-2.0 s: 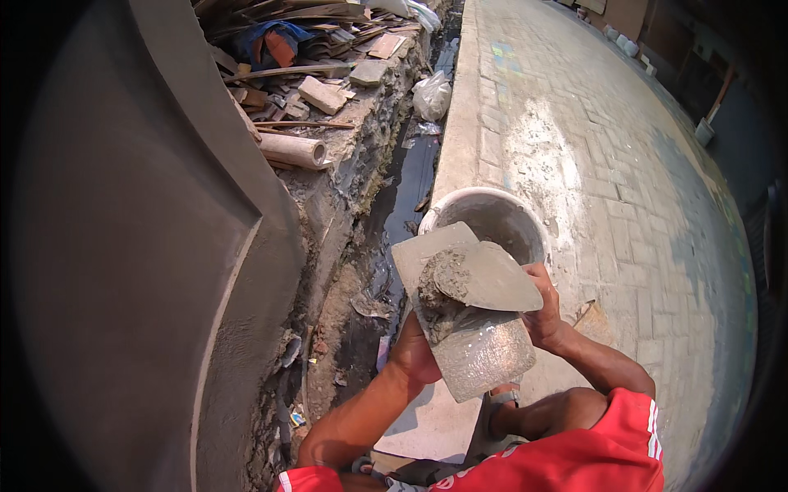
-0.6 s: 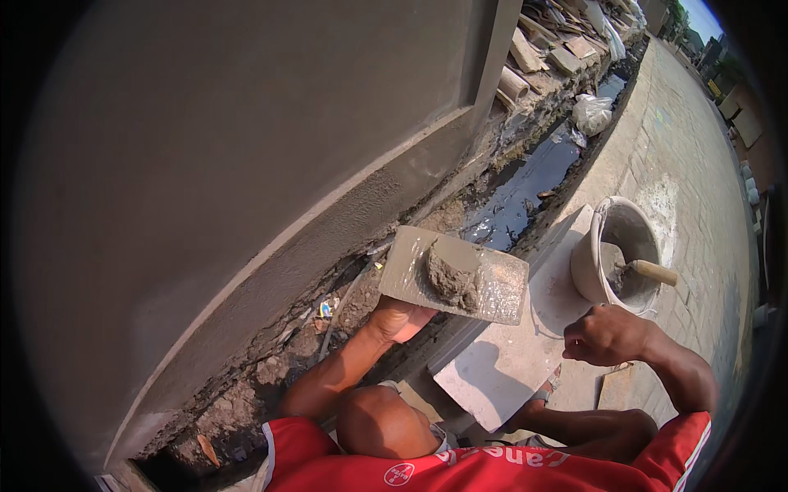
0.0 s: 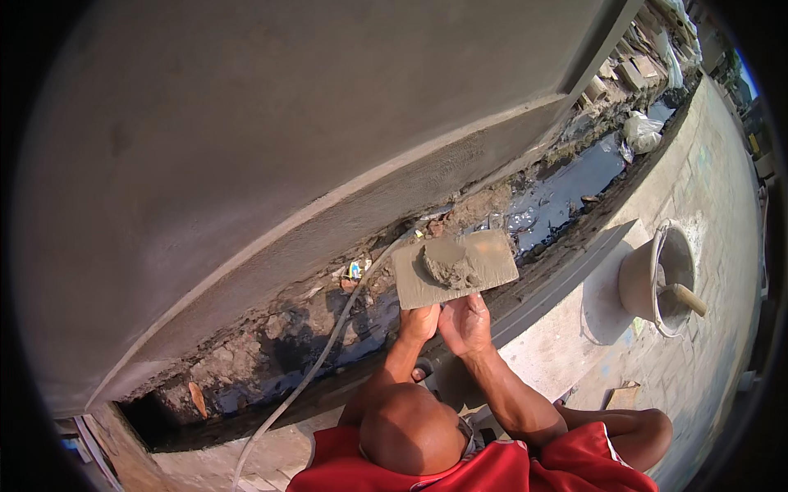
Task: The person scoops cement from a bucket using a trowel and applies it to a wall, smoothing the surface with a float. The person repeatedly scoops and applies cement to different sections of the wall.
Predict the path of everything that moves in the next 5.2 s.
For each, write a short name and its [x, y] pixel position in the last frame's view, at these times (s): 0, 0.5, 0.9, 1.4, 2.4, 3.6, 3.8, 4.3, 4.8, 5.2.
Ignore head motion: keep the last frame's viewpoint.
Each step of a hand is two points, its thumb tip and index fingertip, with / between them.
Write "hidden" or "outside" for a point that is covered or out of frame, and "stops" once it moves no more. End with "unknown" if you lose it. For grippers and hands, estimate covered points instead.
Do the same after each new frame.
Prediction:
wooden plastering float: [454, 268] [461, 254] [433, 222] [432, 213] [366, 210] [362, 228] [433, 231] [417, 194] [448, 220] [449, 200]
left hand: [435, 289]/[423, 258] [437, 283]/[411, 253] [282, 338]/[255, 308] [419, 352]/[415, 330] [420, 350]/[412, 340] [428, 361]/[417, 349] [432, 358]/[422, 347] [436, 358]/[432, 347] [441, 355]/[436, 342] [446, 357]/[445, 340]
right hand: [470, 285]/[452, 261] [466, 255]/[452, 239] [444, 222]/[440, 212] [436, 210]/[439, 205] [352, 220]/[377, 212] [378, 241]/[380, 215] [439, 236]/[437, 222] [420, 201]/[431, 186] [458, 221]/[455, 212] [453, 196]/[457, 193]

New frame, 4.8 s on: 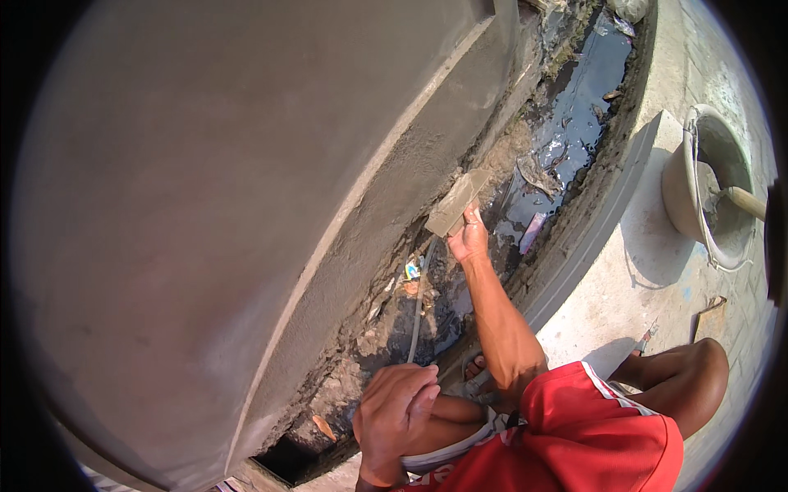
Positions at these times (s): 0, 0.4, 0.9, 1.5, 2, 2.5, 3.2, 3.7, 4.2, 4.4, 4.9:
wooden plastering float: [457, 203] [449, 183] [367, 235] [458, 176] [376, 216] [422, 243] [377, 268] [367, 232] [445, 226] [440, 211] [367, 236]
left hand: [436, 382]/[427, 371] [443, 381]/[436, 368] [446, 383]/[440, 368] [443, 392]/[435, 375] [445, 397]/[436, 379] [437, 412]/[426, 394] [437, 413]/[427, 398] [437, 418]/[426, 401] [442, 420]/[432, 406] [437, 422]/[426, 408] [448, 408]/[438, 390]
right hand: [465, 202]/[462, 191] [450, 179]/[455, 170] [369, 250]/[385, 215] [461, 170]/[464, 160] [386, 234]/[387, 200] [430, 247]/[427, 230] [389, 271]/[394, 240] [365, 244]/[377, 214] [450, 230]/[451, 215] [443, 210]/[447, 198] [379, 235]/[391, 204]

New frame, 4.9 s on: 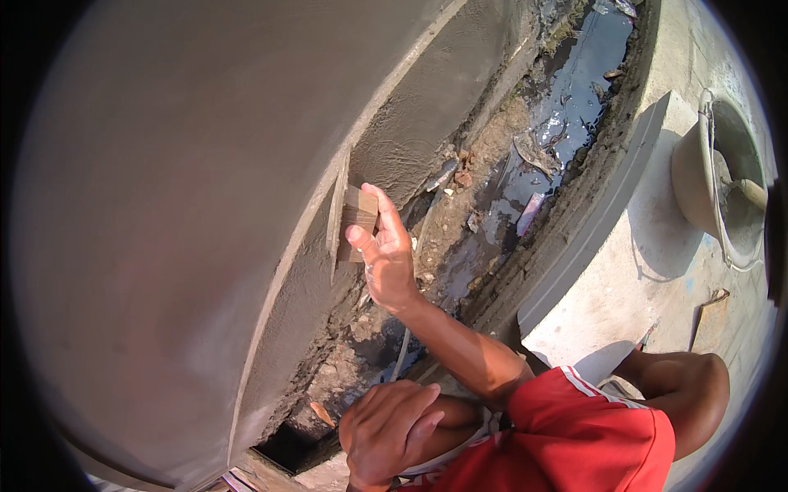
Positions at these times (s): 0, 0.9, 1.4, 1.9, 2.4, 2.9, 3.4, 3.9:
wooden plastering float: [347, 219] [329, 211] [413, 151] [382, 166] [455, 112] [335, 238] [443, 126] [352, 289]
left hand: [439, 414]/[427, 395] [440, 413]/[427, 395] [437, 414]/[425, 393] [443, 413]/[432, 393] [443, 418]/[433, 399] [443, 421]/[433, 400] [433, 448]/[423, 427] [432, 459]/[411, 440]
right hand: [360, 218]/[375, 183] [337, 227]/[346, 181] [431, 149]/[428, 131] [380, 172]/[404, 164] [444, 130]/[461, 102] [359, 250]/[342, 225] [438, 143]/[451, 115] [361, 298]/[362, 267]

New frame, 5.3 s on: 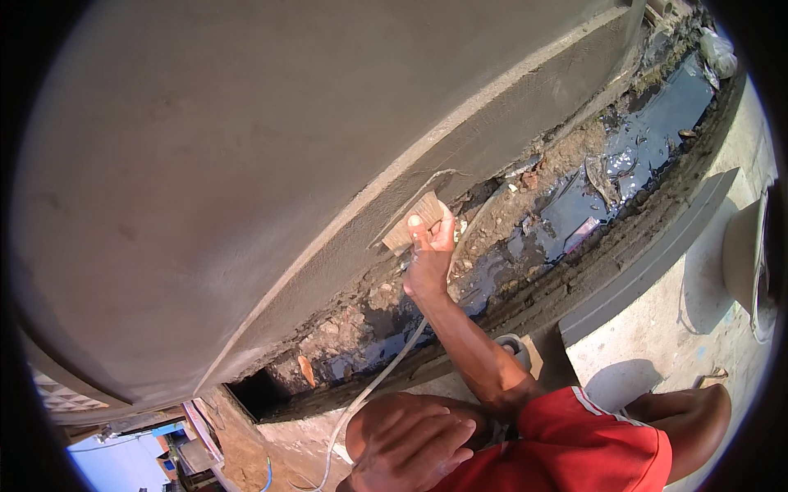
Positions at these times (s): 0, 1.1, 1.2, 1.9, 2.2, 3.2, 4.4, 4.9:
wooden plastering float: [412, 215] [332, 237] [361, 259] [493, 166] [392, 211] [471, 208] [542, 167] [537, 136]
left hand: [472, 449]/[466, 428] [478, 445]/[473, 425] [479, 446]/[473, 424] [474, 435]/[471, 411] [495, 429]/[493, 402] [487, 431]/[487, 404] [511, 403]/[518, 373] [524, 378]/[526, 346]
right hand: [413, 217]/[429, 199] [353, 258]/[364, 215] [378, 272]/[385, 227] [498, 166]/[510, 159] [419, 221]/[440, 184] [485, 219]/[482, 192] [555, 170]/[551, 165] [541, 134]/[545, 138]

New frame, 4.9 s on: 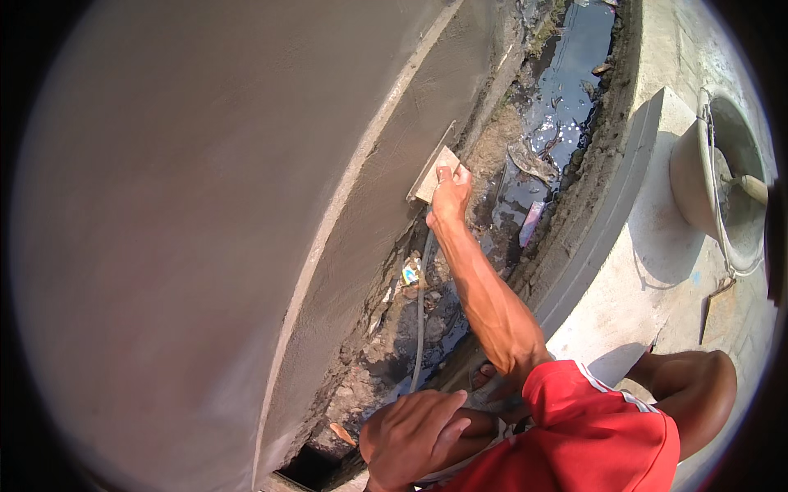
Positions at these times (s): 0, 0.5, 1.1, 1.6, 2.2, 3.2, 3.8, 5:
wooden plastering float: [435, 167] [459, 188] [385, 203] [466, 168] [413, 161] [444, 132] [488, 112] [411, 181]
left hand: [467, 420]/[457, 396] [483, 404]/[477, 377] [492, 407]/[485, 383] [485, 405]/[480, 382] [493, 398]/[485, 372] [504, 385]/[499, 358] [514, 375]/[509, 346] [525, 460]/[528, 434]
right hand: [436, 166]/[445, 163] [470, 184]/[467, 177] [397, 199]/[406, 174] [477, 165]/[472, 161] [423, 159]/[428, 140] [453, 125]/[455, 116] [500, 104]/[494, 103] [439, 191]/[420, 170]

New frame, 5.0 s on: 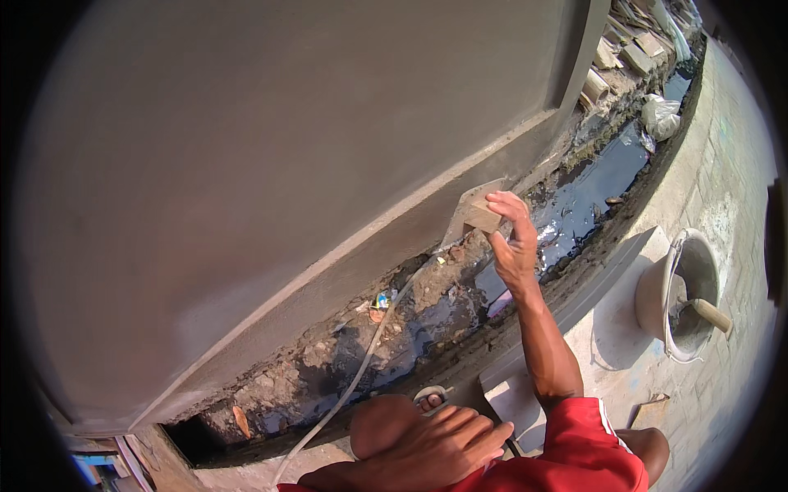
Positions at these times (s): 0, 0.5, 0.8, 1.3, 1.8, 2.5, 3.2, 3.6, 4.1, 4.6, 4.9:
wooden plastering float: [477, 212] [448, 212] [434, 274] [473, 195] [299, 317] [341, 315] [365, 314] [341, 319] [291, 332] [372, 278] [280, 329]
left hand: [494, 456]/[506, 428] [485, 472]/[493, 451] [484, 472]/[498, 449] outside/[475, 470] outside/[445, 483] outside/[407, 480] [402, 491]/[401, 474] outside/[405, 478] outside/[412, 482] outside/[414, 483] outside/[418, 482]
right hand: [489, 229]/[490, 206] [456, 232]/[445, 227] [455, 279]/[449, 259] [471, 210]/[484, 187] [321, 329]/[318, 308] [338, 314]/[347, 318] [369, 319]/[371, 306] [346, 317]/[353, 305] [290, 348]/[303, 318] [372, 283]/[381, 271] [289, 343]/[300, 311]

